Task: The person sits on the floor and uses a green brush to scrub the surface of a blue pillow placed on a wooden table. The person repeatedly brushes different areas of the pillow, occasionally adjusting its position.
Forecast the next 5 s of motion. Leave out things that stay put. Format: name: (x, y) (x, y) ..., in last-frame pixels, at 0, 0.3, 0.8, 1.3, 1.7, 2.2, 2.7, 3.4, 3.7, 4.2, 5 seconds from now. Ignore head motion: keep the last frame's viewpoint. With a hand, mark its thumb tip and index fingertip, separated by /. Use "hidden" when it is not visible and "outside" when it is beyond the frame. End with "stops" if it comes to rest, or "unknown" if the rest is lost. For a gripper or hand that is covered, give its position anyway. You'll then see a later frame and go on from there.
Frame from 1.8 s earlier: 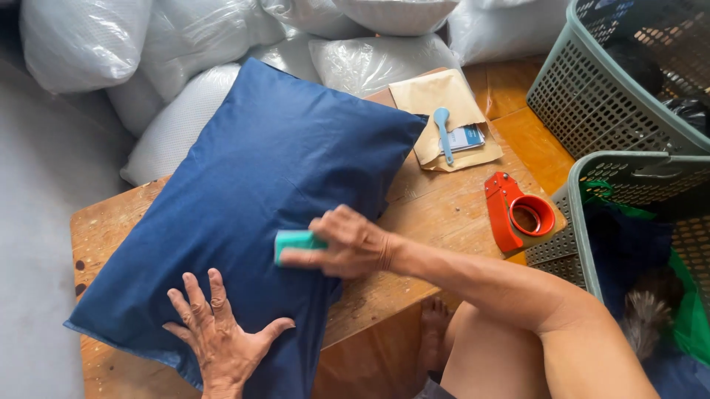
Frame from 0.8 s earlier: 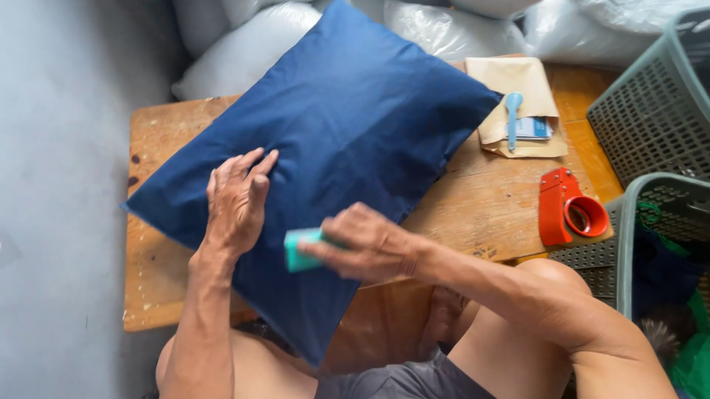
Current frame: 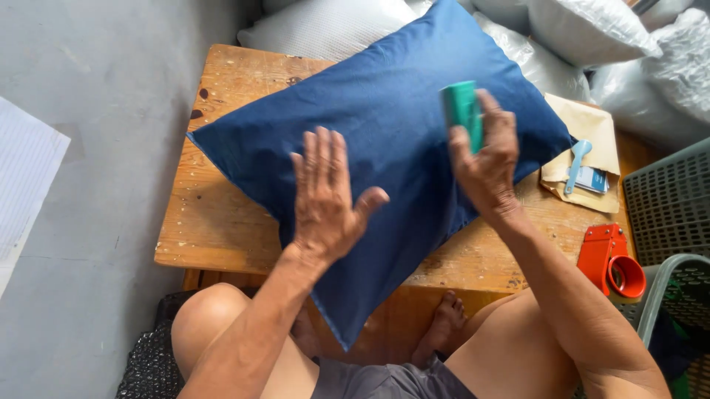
blue pillow: (390, 155) (384, 142) (390, 138) (402, 139) (409, 127) (385, 137) (394, 140) (395, 136) (420, 126) (394, 140) (390, 143)
green scrub brush: (463, 116) (340, 203) (350, 230) (253, 101) (272, 95) (459, 9) (284, 143) (397, 38) (310, 137) (494, 46) (442, 71)
left hand: (388, 197)/(340, 135) (436, 291)/(441, 237) (430, 286)/(447, 244) (433, 281)/(450, 242) (431, 214)/(410, 168) (439, 217)/(421, 170) (421, 222)/(415, 175) (424, 244)/(391, 172) (325, 194)/(253, 135) (350, 155)/(300, 123) (337, 148)/(286, 123)
right hand: (456, 132)/(480, 90) (355, 221)/(339, 199) (372, 222)/(338, 214) (279, 102)/(253, 83) (278, 108)/(267, 93) (465, 22)/(462, 2) (301, 162)/(266, 148) (391, 63)/(384, 32) (318, 152)/(295, 134) (498, 52)/(500, 35) (435, 90)/(429, 60)

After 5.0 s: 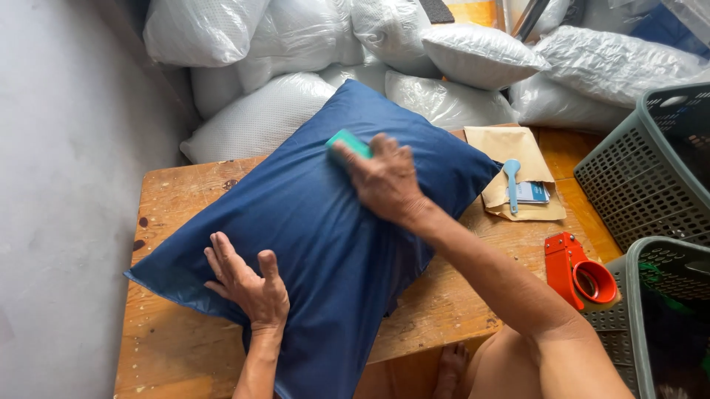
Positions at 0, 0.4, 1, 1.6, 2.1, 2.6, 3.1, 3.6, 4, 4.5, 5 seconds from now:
blue pillow: (319, 227) (323, 228) (329, 232) (326, 238) (326, 247) (331, 217) (329, 235) (336, 231) (338, 230) (333, 232) (328, 236)
green scrub brush: (351, 149) (426, 113) (439, 135) (392, 214) (448, 182) (334, 320) (388, 266) (355, 295) (316, 343) (423, 225) (434, 225)
left hand: (266, 251)/(218, 235) (276, 244)/(225, 231) (268, 248)/(226, 233) (271, 243)/(224, 232) (263, 265)/(178, 288) (239, 226)/(199, 236) (267, 352)/(188, 339) (263, 391)/(215, 363) (265, 387)/(225, 362) (270, 389)/(229, 363) (230, 398)/(181, 359)
right hand: (351, 165)/(335, 143) (420, 128)/(424, 107) (441, 146)/(441, 125) (396, 236)/(383, 210) (445, 198)/(467, 166) (345, 330)/(332, 304) (383, 286)/(396, 255) (354, 306)/(366, 288) (321, 357)/(328, 323) (409, 236)/(451, 208) (424, 237)/(450, 208)

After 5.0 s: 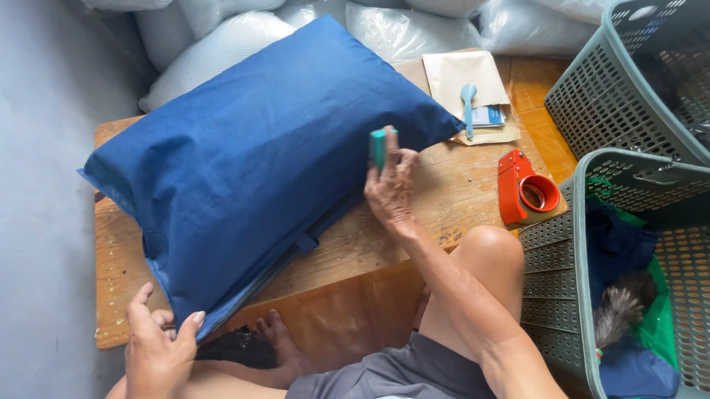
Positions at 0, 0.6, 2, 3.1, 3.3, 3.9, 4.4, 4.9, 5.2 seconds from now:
blue pillow: (266, 161) (256, 170) (255, 163) (253, 169) (254, 171) (243, 173) (246, 167) (252, 160) (247, 157)
green scrub brush: (380, 150) (342, 147) (404, 152) (453, 139) (451, 135) (427, 176) (395, 155) (442, 158) (416, 174)
left hand: (197, 317)/(147, 288) (277, 271)/(222, 181) (297, 240)/(254, 163) (289, 238)/(251, 168) (288, 235)/(247, 169) (255, 243)/(212, 164) (330, 187)/(309, 134) (323, 185)/(273, 133) (289, 222)/(212, 145)
right hand: (374, 164)/(392, 130) (347, 163)/(335, 138) (392, 162)/(422, 133) (441, 145)/(478, 126) (439, 143)/(466, 128) (426, 191)/(436, 181) (385, 169)/(403, 131) (437, 165)/(445, 166) (407, 186)/(420, 174)

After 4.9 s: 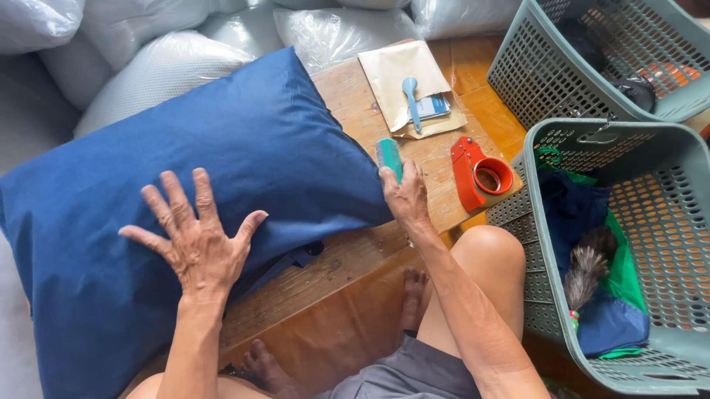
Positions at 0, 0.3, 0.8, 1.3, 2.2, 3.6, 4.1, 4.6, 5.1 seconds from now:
blue pillow: (177, 205) (173, 202) (227, 169) (204, 174) (212, 189) (219, 184) (215, 201) (219, 198) (222, 190)
green scrub brush: (389, 160) (365, 181) (311, 300) (336, 189) (254, 335) (194, 268) (212, 317) (243, 366) (353, 213)
left hand: (265, 214)/(197, 170) (238, 259)/(132, 194) (182, 210)/(100, 170) (217, 208)/(170, 173) (226, 211)/(212, 178) (233, 344)/(240, 346) (209, 359)/(235, 344) (204, 373)/(242, 330) (247, 348)/(243, 341)
right hand: (385, 168)/(394, 166) (358, 195)/(370, 180) (293, 308)/(313, 299) (334, 211)/(341, 168) (266, 351)/(243, 324) (224, 280)/(190, 256) (230, 332)/(208, 302) (256, 383)/(238, 348) (344, 224)/(364, 210)

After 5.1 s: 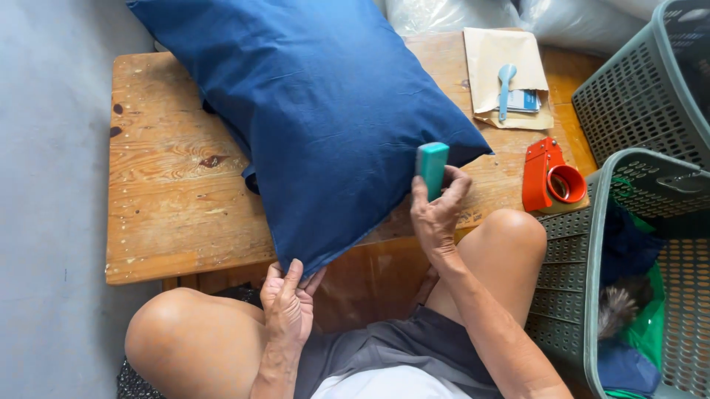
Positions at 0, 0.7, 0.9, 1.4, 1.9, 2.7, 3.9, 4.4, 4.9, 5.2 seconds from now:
blue pillow: (316, 111) (316, 99) (314, 92) (311, 90) (307, 100) (308, 97) (333, 101) (333, 103) (341, 101) (340, 101)
green scrub brush: (432, 170) (407, 165) (313, 202) (452, 131) (441, 162) (464, 163) (439, 216) (429, 215) stops
left hand: (296, 261)/(292, 255) (316, 246)/(287, 233) (332, 245)/(327, 241) (345, 228)/(344, 228) (355, 230)/(352, 229) (361, 228)/(359, 226) (366, 227)/(364, 229) (411, 250)/(400, 255) (421, 259)/(421, 250) (416, 262)/(414, 248)
right hand: (420, 178)/(443, 170) (398, 178)/(427, 150) (326, 209)/(297, 196) (438, 139)/(480, 111) (429, 171)/(460, 145) (453, 169)/(490, 145) (419, 197)/(422, 201) (407, 203)/(414, 204) (401, 207)/(404, 207) (401, 205)/(402, 207)

